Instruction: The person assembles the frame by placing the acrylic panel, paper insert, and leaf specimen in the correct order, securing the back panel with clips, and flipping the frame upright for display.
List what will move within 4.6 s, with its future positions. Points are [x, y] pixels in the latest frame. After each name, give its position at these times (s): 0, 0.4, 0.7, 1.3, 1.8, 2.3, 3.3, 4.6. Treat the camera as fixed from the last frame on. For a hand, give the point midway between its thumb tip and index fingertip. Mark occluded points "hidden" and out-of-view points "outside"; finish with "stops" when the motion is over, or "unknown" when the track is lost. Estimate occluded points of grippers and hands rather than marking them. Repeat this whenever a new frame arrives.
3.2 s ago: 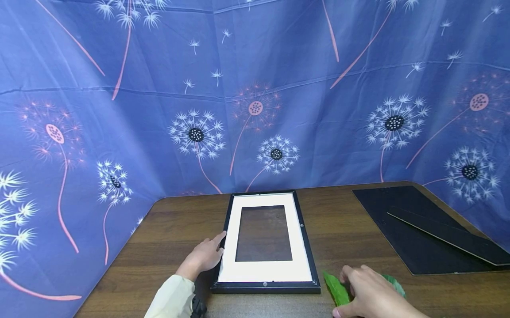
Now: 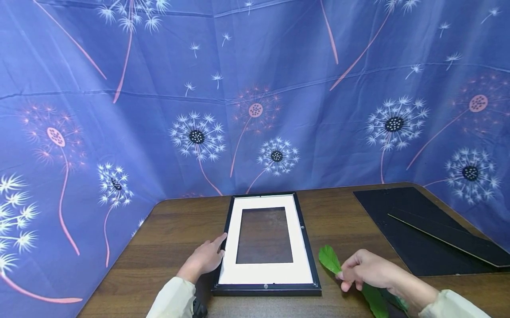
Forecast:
small light green leaf: [330, 260] [327, 249] [327, 249] [329, 233] [314, 228] [293, 220] [258, 223] [251, 229]
right hand: [350, 284] [346, 270] [348, 270] [348, 258] [338, 247] [315, 239] [277, 238] [270, 243]

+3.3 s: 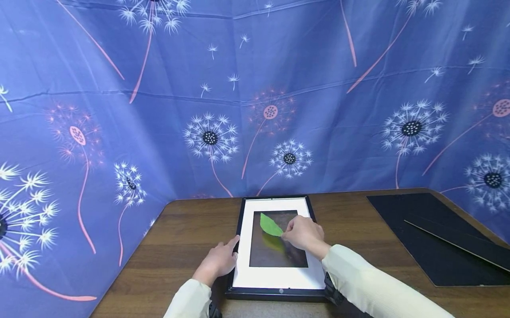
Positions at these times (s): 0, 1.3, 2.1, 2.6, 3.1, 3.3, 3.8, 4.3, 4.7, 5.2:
right hand: [292, 241] [285, 246] [299, 232] [319, 233] [341, 240] [350, 244] [376, 260] [398, 279] [411, 293] [414, 308]

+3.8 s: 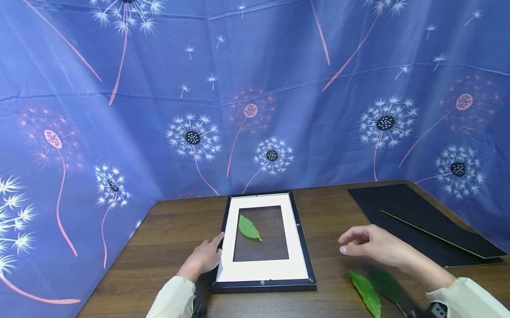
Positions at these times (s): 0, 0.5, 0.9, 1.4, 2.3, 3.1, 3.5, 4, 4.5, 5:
long bright green leaf: [367, 293] [367, 293] [367, 293] [367, 293] [366, 292] [357, 281] [351, 277] [349, 266] [346, 264] [337, 262]
right hand: [349, 249] [369, 266] [380, 277] [384, 291] [388, 315] [376, 310] [376, 306] [373, 293] [371, 292] [367, 286]

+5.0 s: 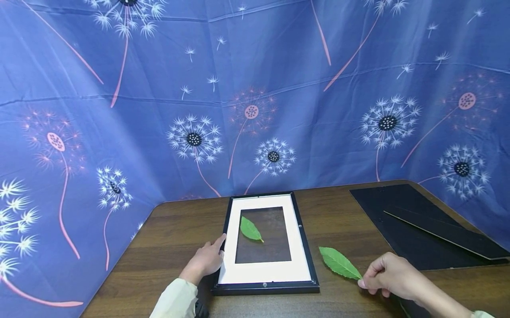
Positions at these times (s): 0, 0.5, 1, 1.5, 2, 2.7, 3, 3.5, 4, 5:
long bright green leaf: [339, 263] [331, 247] [318, 230] [300, 218] [280, 213] [268, 217] [265, 220] stops
right hand: [370, 288] [358, 270] [342, 249] [321, 235] [301, 228] [287, 230] [284, 229] [284, 229] [284, 228] [299, 219]

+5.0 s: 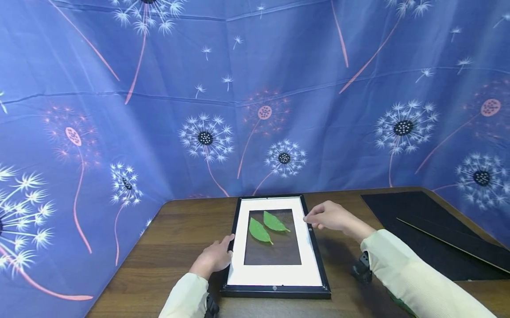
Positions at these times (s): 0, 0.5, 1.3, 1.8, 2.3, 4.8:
right hand: [311, 222] [332, 223] [367, 227] [387, 236] [409, 256] unknown

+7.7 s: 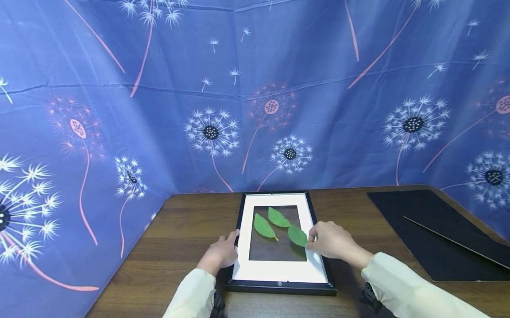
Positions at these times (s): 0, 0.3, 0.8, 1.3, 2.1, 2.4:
dark green leaf: [297, 236] [293, 239] [287, 240] stops
right hand: [315, 252] [309, 253] [306, 255] [304, 253] [312, 239] [323, 231]

